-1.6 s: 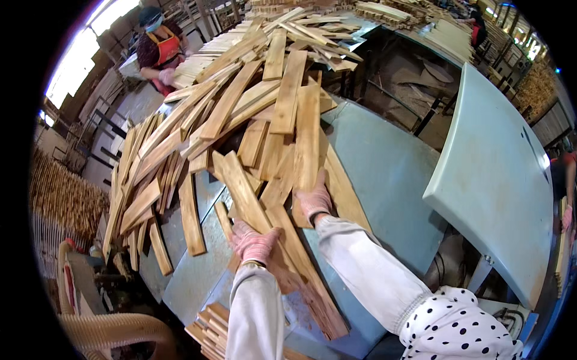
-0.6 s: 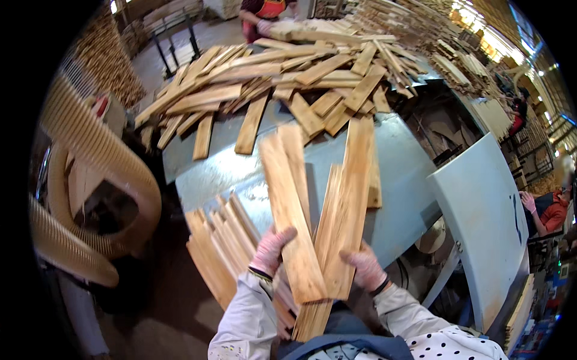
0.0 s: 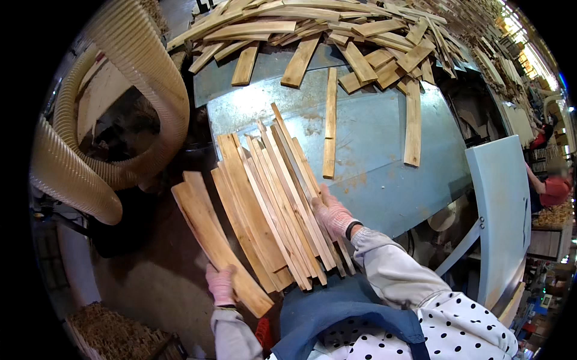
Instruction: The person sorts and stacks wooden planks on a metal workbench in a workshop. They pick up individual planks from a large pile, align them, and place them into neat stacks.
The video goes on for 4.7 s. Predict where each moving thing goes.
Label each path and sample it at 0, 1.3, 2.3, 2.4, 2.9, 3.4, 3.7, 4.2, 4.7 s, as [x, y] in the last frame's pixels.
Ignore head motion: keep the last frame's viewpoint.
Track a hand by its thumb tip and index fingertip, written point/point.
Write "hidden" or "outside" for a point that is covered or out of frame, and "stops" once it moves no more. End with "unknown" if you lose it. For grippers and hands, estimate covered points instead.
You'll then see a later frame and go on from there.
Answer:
large bundle of wooden planks: [275, 207] [294, 197] [293, 192] [288, 197] [291, 182] [263, 196] [301, 164] [193, 234] [104, 291]
left hand: [230, 267]/[218, 259] [253, 215]/[241, 212] [261, 214]/[244, 204] [261, 217]/[246, 209] [265, 226]/[247, 207] [233, 220]/[224, 214] [272, 218]/[261, 200] [203, 325]/[164, 297] [125, 340]/[118, 331]
right hand: [311, 203]/[327, 183] [340, 187]/[338, 187] [318, 203]/[324, 204] [317, 206]/[325, 206] [341, 184]/[320, 198] [350, 157]/[331, 157] [359, 146]/[342, 147] [258, 207]/[247, 213] [116, 260]/[124, 263]

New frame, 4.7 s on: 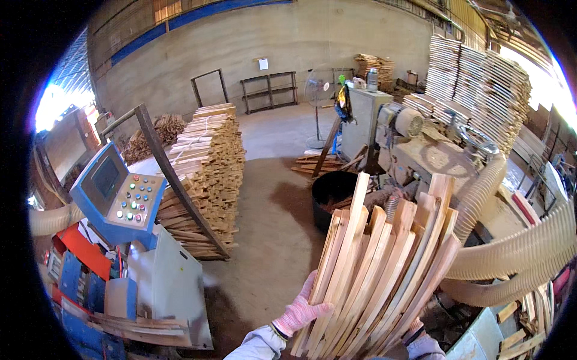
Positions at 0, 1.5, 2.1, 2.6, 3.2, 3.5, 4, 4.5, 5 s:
large bundle of wooden planks: [379, 274] [240, 119] [207, 120] stops
left hand: [334, 307]/[315, 273] [231, 119]/[227, 124] [202, 119]/[194, 125] [203, 122]/[195, 127] [201, 116]/[195, 124] [220, 115]/[216, 120] [261, 139]/[266, 147] [259, 167]/[265, 177] [306, 218]/[319, 227]
right hand: [407, 289]/[393, 289] [255, 112]/[253, 117] [206, 109]/[206, 111] [212, 114]/[209, 115] [210, 109]/[207, 110] [218, 103]/[212, 103] [244, 118]/[243, 122] [248, 159]/[249, 169] [285, 217]/[288, 230]

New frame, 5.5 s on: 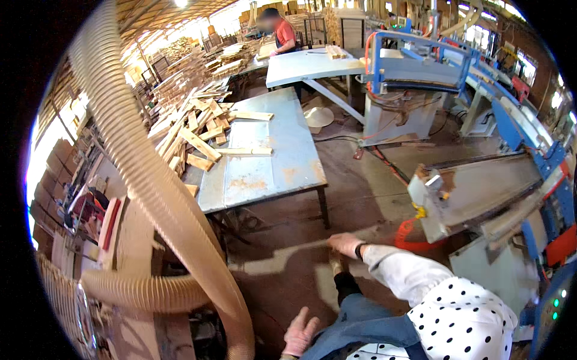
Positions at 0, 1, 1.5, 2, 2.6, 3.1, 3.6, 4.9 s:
narrow wooden strip: [243, 151] [278, 156] [538, 286] hidden hidden hidden hidden hidden
flat wooden plank: [251, 115] [251, 115] [251, 115] [251, 115] [251, 115] [251, 115] [251, 115] [261, 111]
left hand: [316, 322]/[305, 309] [280, 255]/[279, 249] [374, 268]/[382, 264] [432, 324]/[436, 321] [390, 314]/[390, 306] [358, 248]/[350, 245] [309, 203]/[302, 209] [242, 164]/[230, 172]
right hand: [326, 243]/[329, 243] [290, 179]/[287, 183] [457, 299]/[475, 304] unknown

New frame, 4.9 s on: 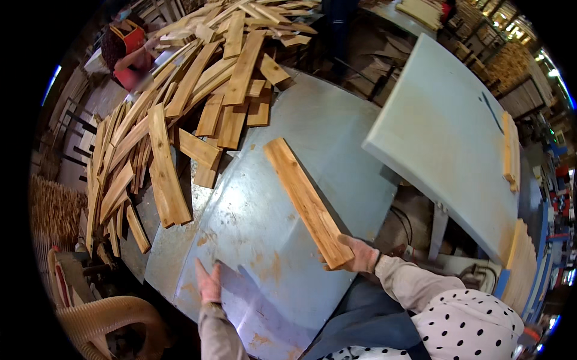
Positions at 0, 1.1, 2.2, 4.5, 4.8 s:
flat wooden plank: [307, 201] [276, 233] hidden hidden hidden
curved wooden plank: [167, 166] [228, 283] [220, 306] stops
pale wide wooden plank: hidden hidden hidden [233, 250] [241, 270]
broad tan wooden plank: [243, 68] [243, 68] [268, 108] hidden hidden
left hand: [218, 266]/[197, 259] [267, 306]/[271, 302] [265, 285]/[253, 290] [231, 262]/[252, 248] [243, 283]/[248, 275]
right hand: [341, 237]/[323, 244] [324, 286]/[326, 276] [242, 136]/[255, 141] [311, 238]/[312, 224] [307, 241]/[312, 206]

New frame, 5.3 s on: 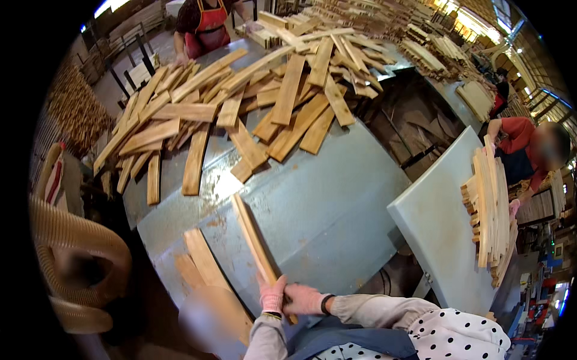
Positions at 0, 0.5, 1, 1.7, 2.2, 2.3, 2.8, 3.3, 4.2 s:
small stack of wooden planks: [259, 252] [242, 244] [242, 238] [248, 265] [240, 255] [240, 243] [237, 226] [242, 219] [247, 242]
light wooden plank: [246, 144] [238, 142] [265, 182] [263, 257] hidden hidden hidden hidden hidden
curved wooden plank: hidden hidden [218, 138] [218, 138] [218, 138] [218, 138] [261, 187] hidden hidden
brown wooden plank: [288, 88] [288, 88] [288, 88] [288, 88] [288, 88] [288, 88] [288, 88] [298, 79] hidden
left hand: [282, 279]/[261, 271] [270, 272]/[263, 270] [250, 256]/[254, 252] [259, 272]/[260, 266] [274, 282]/[249, 273] [274, 283]/[247, 276] [271, 267]/[243, 267] [280, 258]/[241, 254] [274, 270]/[236, 268]
right hand: [285, 303]/[287, 292] [251, 162]/[257, 142] [286, 230]/[286, 206] [287, 305]/[282, 289] [247, 188]/[253, 186] [223, 159]/[237, 157] [274, 237]/[276, 232] [283, 105]/[303, 104] [292, 181]/[303, 172]

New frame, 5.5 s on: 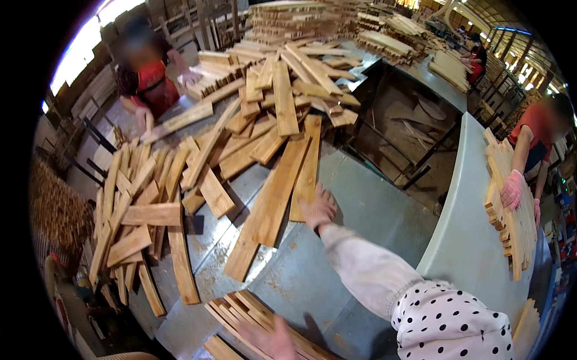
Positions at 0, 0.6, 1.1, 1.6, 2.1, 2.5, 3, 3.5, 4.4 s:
small stack of wooden planks: [257, 326] [257, 326] [257, 326] [257, 326] [290, 351] [284, 355] outside [282, 348] [276, 341]
long brown wooden plank: [283, 191] [296, 212] outside outside outside hidden hidden hidden hidden
yellowish wooden plank: [307, 169] [312, 178] [329, 230] [320, 287] [309, 351] [309, 351] hidden hidden hidden
knotty wooden plank: [247, 243] [247, 243] [306, 279] [301, 291] [304, 359] [304, 359] hidden hidden hidden
wide plank with a dark knot: hidden hidden hidden hidden [306, 347] [307, 351] [300, 357] [350, 291] [343, 283]
light wooden plank: [215, 192] [215, 192] [215, 192] [215, 192] [215, 192] [215, 192] [215, 192] [215, 192] [280, 282]
left hand: [278, 317]/[237, 316] [314, 256]/[300, 257] outside outside outside outside outside outside outside
right hand: [297, 203]/[319, 187] [312, 207]/[314, 207] [361, 276]/[361, 255] [348, 310]/[349, 280] [329, 340]/[326, 321] [236, 319]/[229, 302] [262, 332]/[254, 314] [350, 286]/[356, 260] [337, 321]/[334, 308]

